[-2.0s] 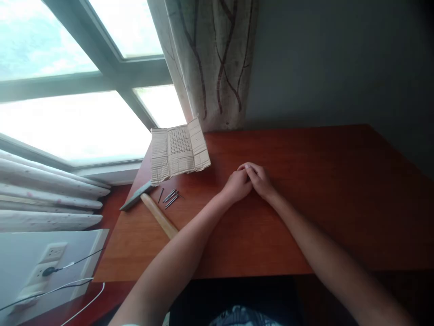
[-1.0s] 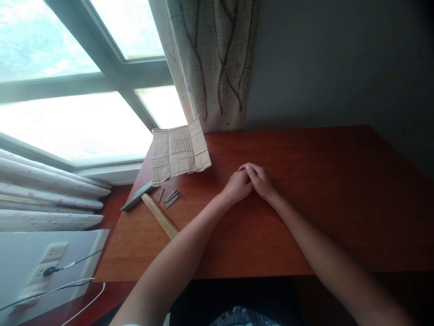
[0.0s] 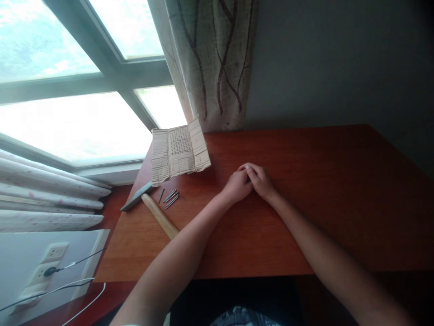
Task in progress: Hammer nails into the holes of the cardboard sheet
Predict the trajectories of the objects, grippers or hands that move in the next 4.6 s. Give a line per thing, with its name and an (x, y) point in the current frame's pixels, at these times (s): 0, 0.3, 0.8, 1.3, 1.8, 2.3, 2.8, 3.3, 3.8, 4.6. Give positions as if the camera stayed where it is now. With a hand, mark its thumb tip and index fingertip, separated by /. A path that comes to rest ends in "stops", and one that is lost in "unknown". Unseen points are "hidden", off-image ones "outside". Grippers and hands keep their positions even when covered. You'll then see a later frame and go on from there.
left hand: (252, 181)/(256, 181) (252, 181)/(256, 180) (251, 182)/(256, 180) (251, 182)/(256, 181) (252, 182)/(256, 180) (251, 182)/(256, 180) (252, 182)/(256, 181) (250, 182)/(254, 181) (217, 167)/(224, 163) (186, 152)/(193, 147)

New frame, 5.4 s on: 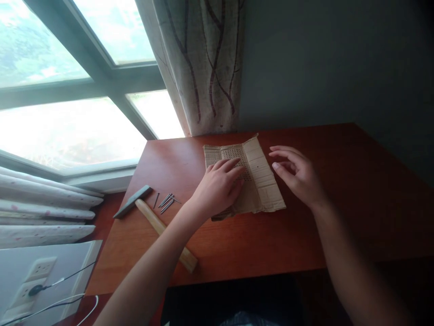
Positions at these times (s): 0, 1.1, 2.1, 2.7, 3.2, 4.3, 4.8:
left hand: (241, 181)/(247, 171) (211, 185)/(209, 171) (237, 202)/(241, 189) (208, 191)/(204, 178) (217, 194)/(216, 198) (159, 214)/(157, 213) (151, 218)/(149, 222)
right hand: (274, 165)/(270, 158) (269, 170)/(266, 162) (253, 192)/(243, 185) (275, 186)/(274, 171) (275, 186)/(270, 175) (278, 207)/(275, 207) (199, 262)/(200, 250)

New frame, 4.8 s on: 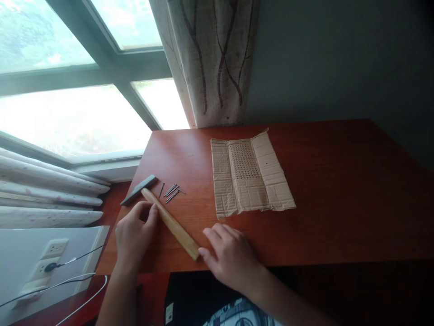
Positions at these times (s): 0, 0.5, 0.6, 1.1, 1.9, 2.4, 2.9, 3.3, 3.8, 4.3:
wooden-handled hammer: (162, 212) (155, 207) (154, 206) (187, 223) (419, 177) (407, 158) (383, 148) (363, 144) (373, 148) (378, 147)
single metal nail: (149, 209) (143, 214) (143, 213) (151, 198) (151, 199) (152, 198) (152, 198) (152, 198) (160, 190) hidden
left hand: (157, 207)/(154, 210) (140, 209)/(141, 210) (139, 209)/(139, 211) (154, 209)/(153, 211) (157, 208)/(155, 209) (157, 208)/(155, 209) (157, 207)/(155, 210) (154, 207)/(153, 207) (158, 194)/(158, 192) (171, 193)/(171, 191)
right hand: (203, 251)/(204, 239) (168, 228)/(170, 218) (166, 233)/(169, 220) (236, 313)/(213, 273) (361, 168)/(359, 200) (352, 153)/(348, 182) (340, 147)/(338, 172) (310, 161)/(310, 176) (313, 163)/(312, 176) (314, 161)/(314, 174)

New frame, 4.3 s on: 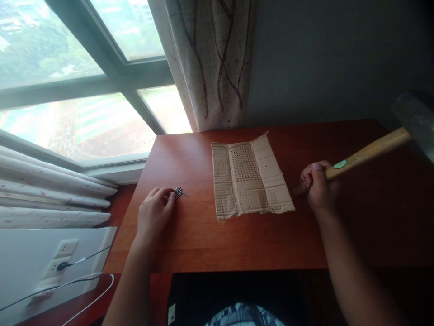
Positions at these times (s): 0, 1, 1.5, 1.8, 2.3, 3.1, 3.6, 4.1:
left hand: (174, 195)/(174, 193) (183, 195)/(186, 196) (181, 193)/(182, 185) (177, 204)/(176, 202) (175, 201)/(174, 204) (175, 197)/(172, 194) (177, 195)/(176, 192) (182, 192)/(180, 190)

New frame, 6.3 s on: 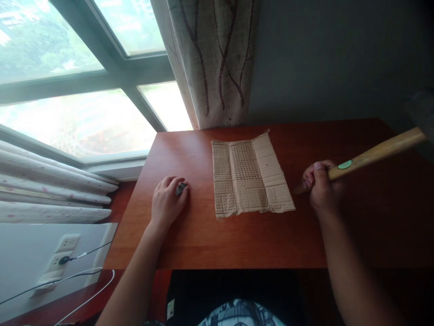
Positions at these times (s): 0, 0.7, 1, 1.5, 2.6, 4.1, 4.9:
single metal nail: hidden hidden hidden hidden hidden (182, 184) (262, 171)
left hand: (186, 187)/(185, 182) (181, 194)/(181, 192) (186, 192)/(187, 189) (183, 186)/(182, 188) (184, 184)/(184, 187) (183, 183)/(181, 186) (259, 174)/(263, 173)

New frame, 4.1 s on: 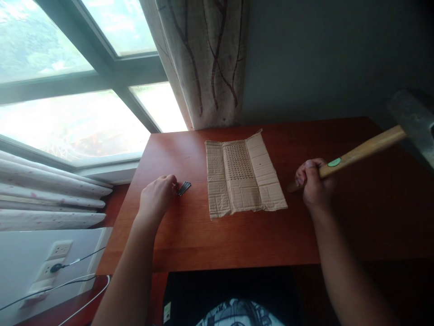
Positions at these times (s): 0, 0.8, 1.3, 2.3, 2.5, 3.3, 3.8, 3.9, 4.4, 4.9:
wooden-handled hammer: (371, 146) (371, 146) (372, 145) (373, 145) (372, 145) (359, 144) (312, 149) (301, 155) (306, 175) (311, 183)
single metal nail: (176, 186) (255, 171) stops
left hand: (178, 185)/(176, 188) (252, 173)/(256, 173) (250, 176)/(253, 175) (249, 176)/(253, 176) (251, 176)/(254, 177) (251, 176)/(254, 175) (251, 178)/(255, 179) (251, 179)/(256, 179) (251, 175)/(254, 174) (251, 175)/(254, 175)
right hand: (307, 161)/(307, 172) (311, 160)/(309, 172) (310, 160)/(310, 172) (310, 160)/(309, 172) (310, 160)/(309, 172) (308, 162)/(306, 169) (308, 174)/(304, 180) (307, 182)/(307, 191) (315, 206)/(314, 213) (316, 212)/(310, 216)

